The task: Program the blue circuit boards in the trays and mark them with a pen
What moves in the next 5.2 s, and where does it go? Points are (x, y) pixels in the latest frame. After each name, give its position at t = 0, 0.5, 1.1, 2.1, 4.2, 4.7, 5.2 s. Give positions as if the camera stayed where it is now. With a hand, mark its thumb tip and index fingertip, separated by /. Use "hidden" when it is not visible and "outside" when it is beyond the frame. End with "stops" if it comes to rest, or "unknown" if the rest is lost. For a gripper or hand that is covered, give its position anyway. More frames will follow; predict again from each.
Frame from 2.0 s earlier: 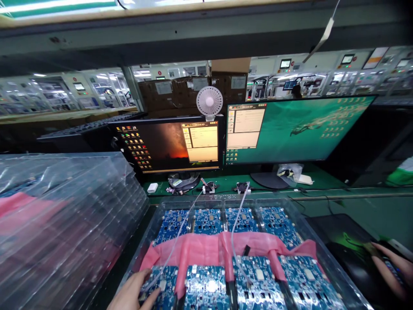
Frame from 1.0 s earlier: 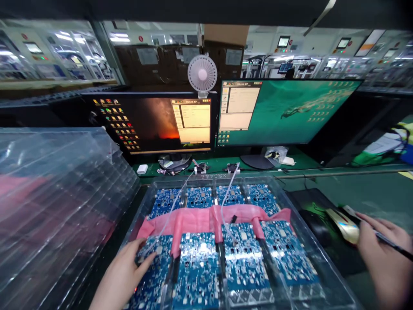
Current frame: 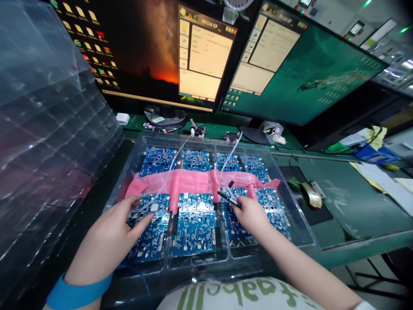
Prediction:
black marker pen: (229, 200) (235, 198) (235, 198) (226, 205) hidden hidden (258, 269)
black pen cap: (221, 195) (229, 192) (228, 192) (218, 201) hidden hidden (212, 262)

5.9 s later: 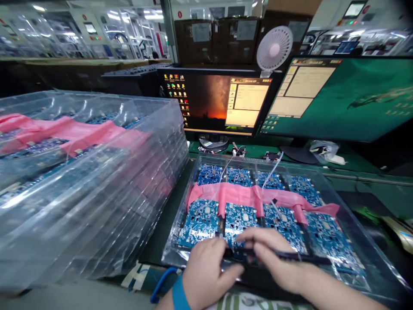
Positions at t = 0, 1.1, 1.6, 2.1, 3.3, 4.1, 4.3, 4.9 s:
black marker pen: (281, 256) (245, 209) (253, 227) (253, 243) (216, 244) (216, 239) stops
black pen cap: (231, 254) (214, 231) (217, 237) (224, 243) (207, 226) stops
white programming cable: (221, 179) (221, 179) (221, 179) (221, 179) (222, 166) (211, 145) stops
left hand: (237, 260)/(228, 256) (214, 237)/(215, 225) (218, 244)/(220, 233) unknown
right hand: (248, 240)/(237, 241) (229, 203)/(224, 207) (241, 216)/(232, 227) (238, 234)/(219, 227) (210, 254)/(211, 239) (213, 252)/(211, 239) stops

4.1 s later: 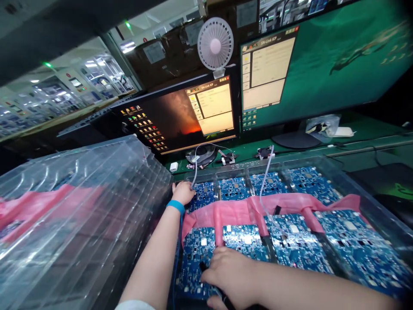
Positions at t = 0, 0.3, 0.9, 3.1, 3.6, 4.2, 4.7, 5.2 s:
black marker pen: (216, 287) (216, 286) (216, 285) hidden hidden (403, 212) (408, 210) outside
black pen cap: (203, 267) (203, 267) (203, 267) hidden hidden (385, 199) (389, 197) (405, 196)
white programming cable: (196, 164) (196, 163) (195, 163) (192, 156) stops
left hand: (196, 190)/(193, 188) (196, 190)/(193, 187) (196, 189)/(192, 188) (286, 279)/(278, 270) (287, 277)/(282, 267) (285, 277)/(280, 270) stops

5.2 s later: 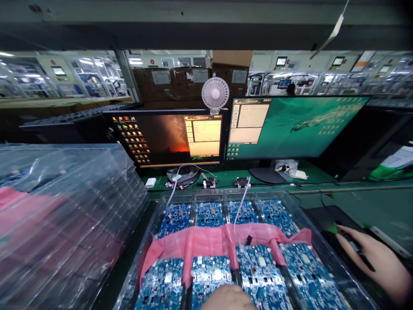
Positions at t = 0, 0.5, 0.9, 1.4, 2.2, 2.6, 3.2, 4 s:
black marker pen: (357, 250) outside outside (299, 267) (299, 280) (296, 293) outside (250, 281)
black pen cap: (345, 237) (308, 275) outside (258, 307) (248, 284) (253, 290) (252, 309) (243, 287)
left hand: outside outside/(256, 294) outside outside (254, 293)/(254, 281) (255, 299)/(258, 287) outside (254, 298)/(250, 294)

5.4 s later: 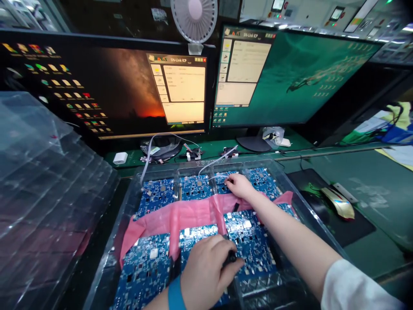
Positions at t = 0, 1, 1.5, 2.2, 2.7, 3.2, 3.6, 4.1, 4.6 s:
black marker pen: (232, 256) (230, 255) (226, 252) (224, 247) (223, 245) (261, 259) (243, 276) (258, 210) (177, 183)
black pen cap: hidden hidden hidden hidden hidden (224, 257) (198, 236) (174, 216) (173, 220)
left hand: (240, 261)/(236, 256) (239, 260)/(235, 256) (235, 256)/(233, 252) (228, 251)/(229, 248) (225, 246)/(225, 244) (233, 266)/(234, 250) (243, 285)/(225, 277) (175, 222)/(177, 223) (167, 226)/(171, 225)
right hand: (225, 181)/(230, 185) (225, 182)/(228, 186) (225, 183)/(228, 185) (320, 198)/(320, 194) (318, 195)/(319, 193) (255, 271)/(247, 244) (248, 304)/(234, 302) (243, 201)/(232, 204) (166, 186)/(163, 188)

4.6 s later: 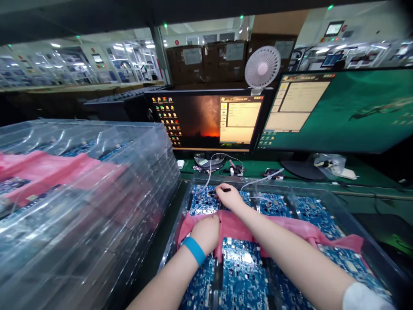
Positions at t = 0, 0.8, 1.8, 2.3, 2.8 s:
black marker pen: (226, 189) (239, 189) (256, 211) (248, 219) (251, 215)
black pen cap: (219, 221) (219, 222) (224, 217) (231, 222) (228, 219)
left hand: (215, 225)/(217, 225) (219, 224)/(217, 226) (229, 219)/(230, 213) (233, 226)/(237, 220) (234, 220)/(236, 214)
right hand: (217, 190)/(214, 192) (231, 186)/(226, 187) (258, 202)/(252, 209) (249, 208)/(238, 211) (233, 210)/(222, 209)

